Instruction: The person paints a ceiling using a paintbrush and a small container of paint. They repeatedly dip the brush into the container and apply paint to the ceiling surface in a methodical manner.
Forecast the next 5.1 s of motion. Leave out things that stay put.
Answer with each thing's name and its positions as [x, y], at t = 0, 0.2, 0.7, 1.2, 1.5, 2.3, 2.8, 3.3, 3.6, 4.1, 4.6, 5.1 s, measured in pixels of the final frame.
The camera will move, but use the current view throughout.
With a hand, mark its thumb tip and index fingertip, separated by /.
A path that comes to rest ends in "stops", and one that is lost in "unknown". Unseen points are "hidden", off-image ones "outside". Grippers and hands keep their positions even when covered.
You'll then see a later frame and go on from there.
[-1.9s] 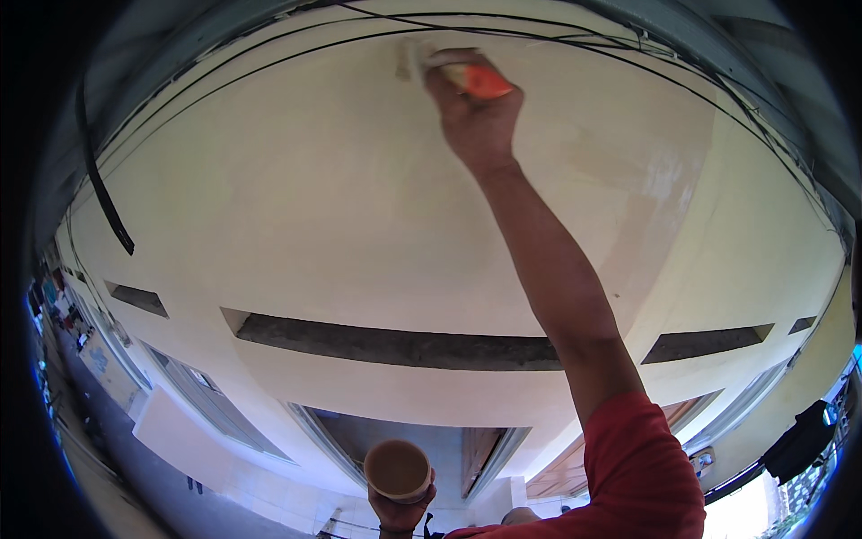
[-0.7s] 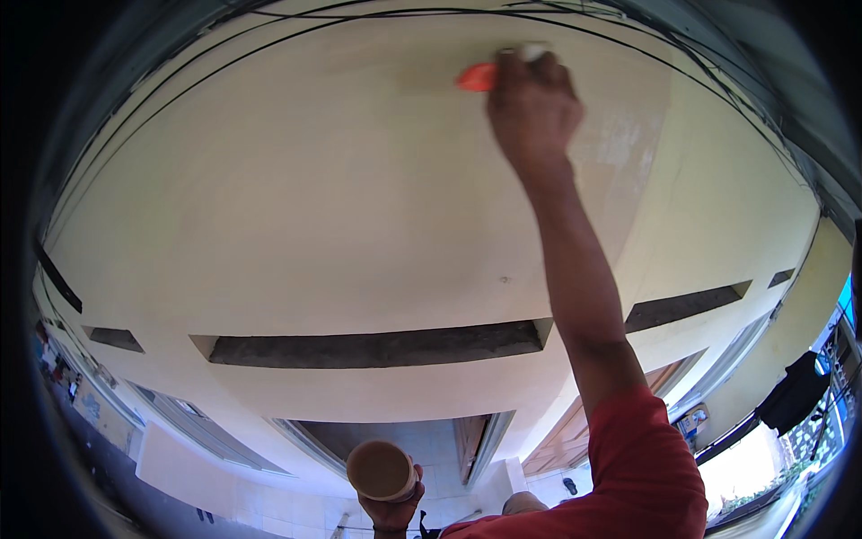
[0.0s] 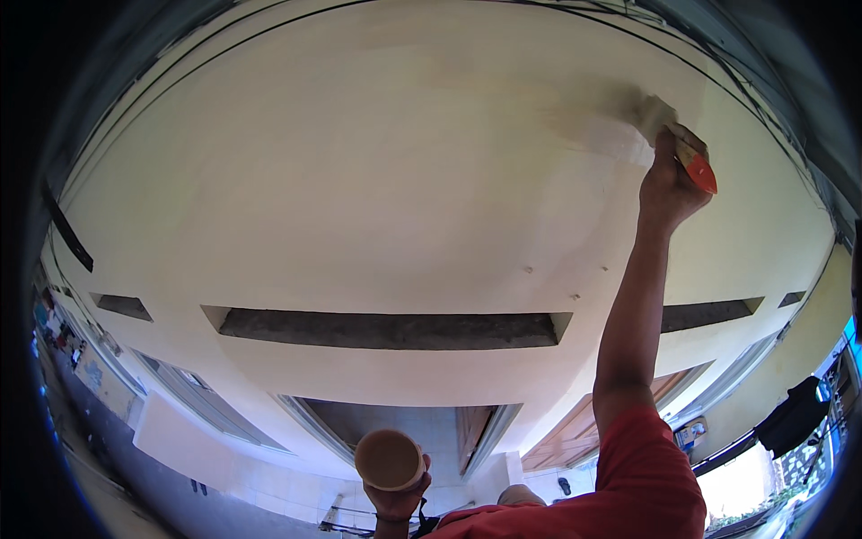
paintbrush with orange-tipped wooden handle: [677, 141] [578, 72] [392, 33] [632, 63] [670, 77] [460, 342] [432, 395] [427, 406] [431, 403] [452, 395] [463, 387] [480, 69]
small round paint container: [389, 461] [386, 459] [378, 465] [382, 458] [384, 459] [392, 439] [416, 426] [420, 432] [422, 433] [424, 428] [413, 421] [415, 426]
left hand: [366, 460]/[397, 442] [362, 460]/[392, 442] [353, 466]/[382, 445] [358, 456]/[389, 439] [359, 459]/[391, 442] [364, 445]/[387, 424] [367, 431]/[394, 409] [371, 434]/[400, 414] [373, 435]/[404, 414] [379, 432]/[404, 412] stops
right hand: [656, 123]/[663, 118] [571, 81]/[573, 63] [364, 42]/[368, 29] [627, 57]/[630, 52] [642, 66]/[651, 57] [461, 343]/[466, 329] [421, 406]/[419, 392] [415, 419]/[413, 407] [420, 414]/[420, 402] [447, 400]/[449, 387] [474, 372]/[469, 372] [482, 68]/[489, 64]

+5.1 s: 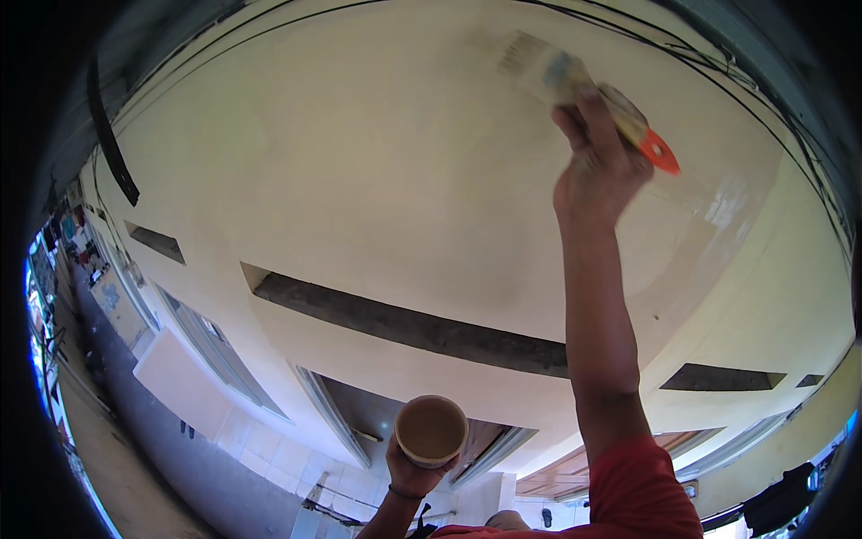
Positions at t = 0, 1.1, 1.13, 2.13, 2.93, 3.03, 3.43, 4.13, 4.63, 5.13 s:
paintbrush with orange-tipped wooden handle: [589, 97] [542, 74] [552, 76] [706, 121] [503, 36] [410, 47] [631, 92] [801, 198] [557, 96] [690, 165]
small round paint container: [431, 431] [425, 443] [425, 443] [433, 439] [417, 446] [412, 448] [399, 448] [405, 447] [402, 448] [399, 454]
left hand: [393, 426]/[429, 413] [389, 436]/[425, 423] [389, 436]/[426, 423] [399, 430]/[437, 421] [384, 441]/[421, 428] [381, 442]/[417, 429] [373, 440]/[411, 428] [379, 437]/[424, 428] [378, 439]/[421, 429] [371, 443]/[412, 432]
right hand: [593, 97]/[597, 93] [541, 93]/[527, 79] [550, 92]/[537, 77] [698, 123]/[695, 109] [510, 47]/[504, 31] [431, 49]/[425, 40] [616, 79]/[621, 76] [795, 180]/[800, 181] [565, 100]/[560, 86] [679, 157]/[685, 150]

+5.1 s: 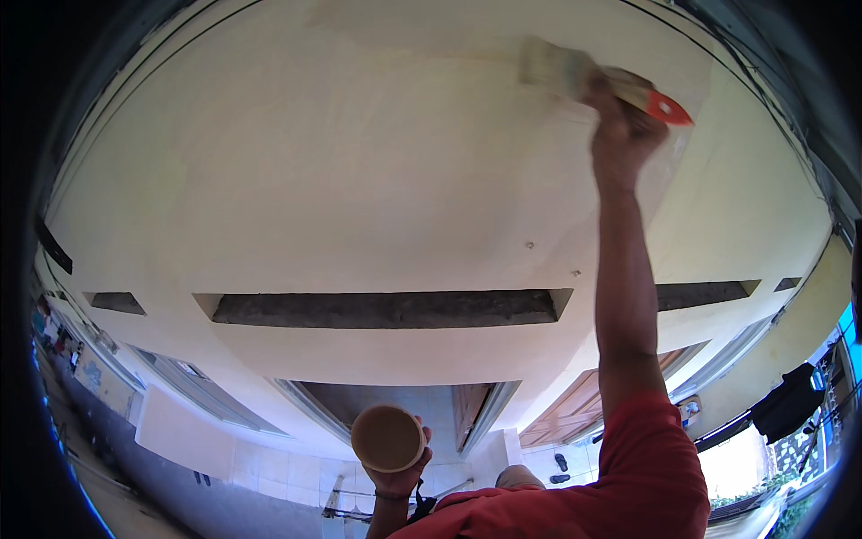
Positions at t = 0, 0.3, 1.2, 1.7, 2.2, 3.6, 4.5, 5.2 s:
paintbrush with orange-tipped wooden handle: [607, 85] [706, 158] [634, 110] [516, 81] [353, 87] [396, 149] [371, 90] [498, 54]
small round paint container: [388, 439] [378, 438] [379, 443] [378, 442] [366, 450] stops
left hand: [359, 435]/[394, 414] [351, 436]/[389, 414] [356, 440]/[390, 417] [352, 440]/[387, 417] [343, 449]/[375, 422] [339, 455]/[367, 426] stops
right hand: [593, 79]/[600, 72] [690, 148]/[697, 147] [627, 102]/[631, 96] [506, 78]/[512, 75] [331, 95]/[339, 81] [382, 171]/[386, 153] [380, 101]/[369, 96] [465, 70]/[456, 57]

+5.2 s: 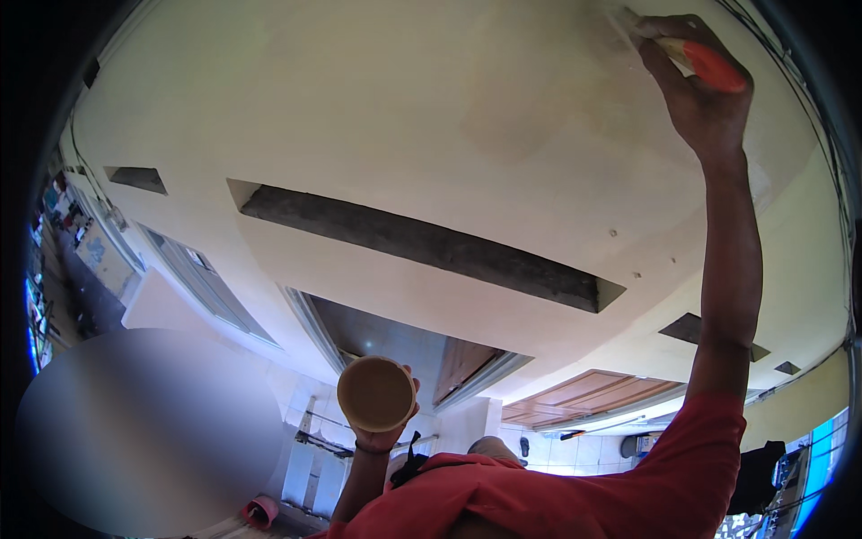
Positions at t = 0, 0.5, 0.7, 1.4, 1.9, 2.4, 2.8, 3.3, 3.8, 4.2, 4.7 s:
paintbrush with orange-tipped wooden handle: [677, 51] [505, 229] [521, 220] [625, 181] [820, 201] [809, 192] [615, 151] [761, 243] [552, 187] [642, 191] [714, 238]
small round paint container: [376, 393] [383, 393] [376, 396] [381, 387] [396, 379] [410, 381] [405, 380] [396, 383] [377, 379] [378, 384] [388, 384]
left hand: [343, 386]/[383, 363] [347, 385]/[389, 363] [340, 387]/[381, 365] [356, 378]/[398, 361] [372, 373]/[410, 358] [392, 368]/[431, 356] [394, 365]/[428, 351] [382, 367]/[419, 354] [362, 365]/[398, 349] [369, 364]/[400, 348] [378, 365]/[411, 350]
right hand: [639, 47]/[638, 32] [506, 244]/[506, 238] [517, 217]/[518, 211] [621, 187]/[626, 181] [809, 181]/[815, 185] [798, 170]/[806, 167] [609, 158]/[610, 148] [757, 232]/[764, 233] [546, 185]/[550, 187] [637, 186]/[649, 184] [712, 230]/[717, 227]

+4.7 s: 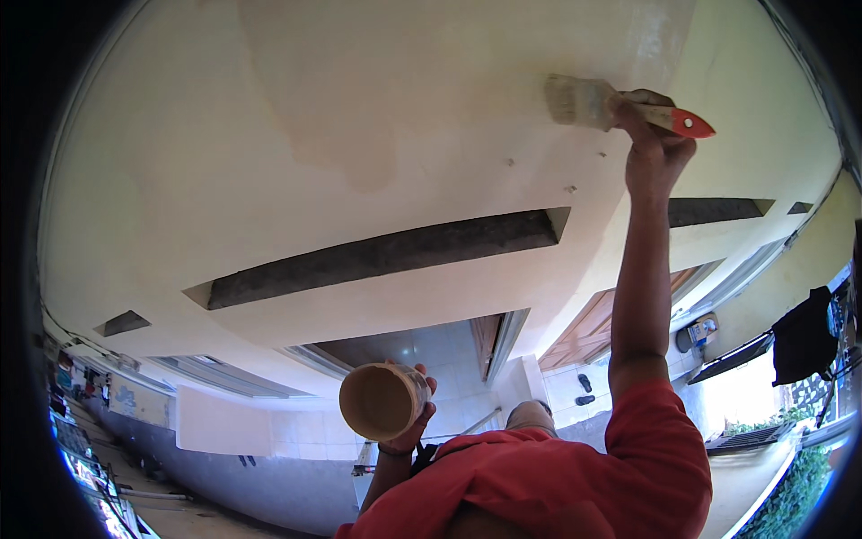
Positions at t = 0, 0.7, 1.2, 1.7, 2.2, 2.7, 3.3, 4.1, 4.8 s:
paintbrush with orange-tipped wooden handle: [629, 110] [516, 112] [632, 104] [677, 73] [522, 260] [455, 344] [437, 344] [478, 323] [500, 261]
small round paint container: [381, 402] [383, 398] [382, 403] [389, 402] [399, 388] [434, 368] [436, 366] [439, 363] [429, 357]
left hand: [365, 388]/[388, 363] [365, 385]/[393, 358] [365, 392]/[387, 365] [368, 391]/[393, 365] [369, 379]/[402, 354] [384, 366]/[417, 343] unknown
right hand: [622, 103]/[627, 96] [493, 114]/[499, 99] [612, 100]/[618, 91] [637, 62]/[645, 53] [522, 251]/[522, 246] [446, 352]/[447, 328] [426, 355]/[427, 342] [487, 307]/[483, 304] [537, 245]/[512, 252]

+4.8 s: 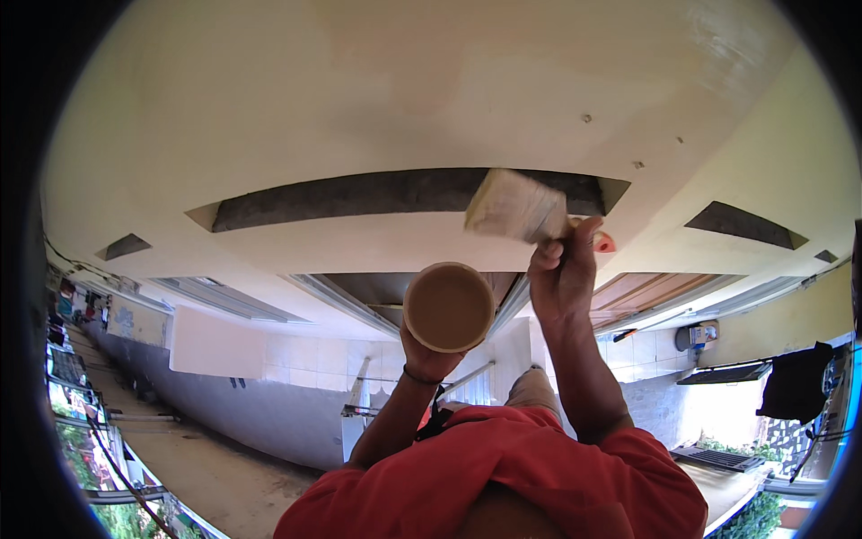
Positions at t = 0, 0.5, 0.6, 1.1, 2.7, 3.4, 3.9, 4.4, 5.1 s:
paintbrush with orange-tipped wooden handle: [555, 222] [673, 168] [641, 157] [642, 130] [777, 143] [814, 104] [641, 20] outside outside
small round paint container: [448, 309] [435, 329] [430, 332] [416, 338] [413, 345] [416, 345] [415, 344] [404, 352] [409, 346]
left hand: [407, 298]/[450, 280] [403, 321]/[443, 300] [398, 320]/[441, 301] [392, 323]/[432, 300] [393, 330]/[431, 306] [396, 329]/[431, 306] [394, 328]/[429, 305] [379, 340]/[419, 315] [376, 335]/[418, 312]
right hand: [598, 215]/[569, 215] [656, 162]/[675, 163] [625, 149]/[651, 149] [623, 121]/[643, 111] [752, 111]/[760, 108] unknown

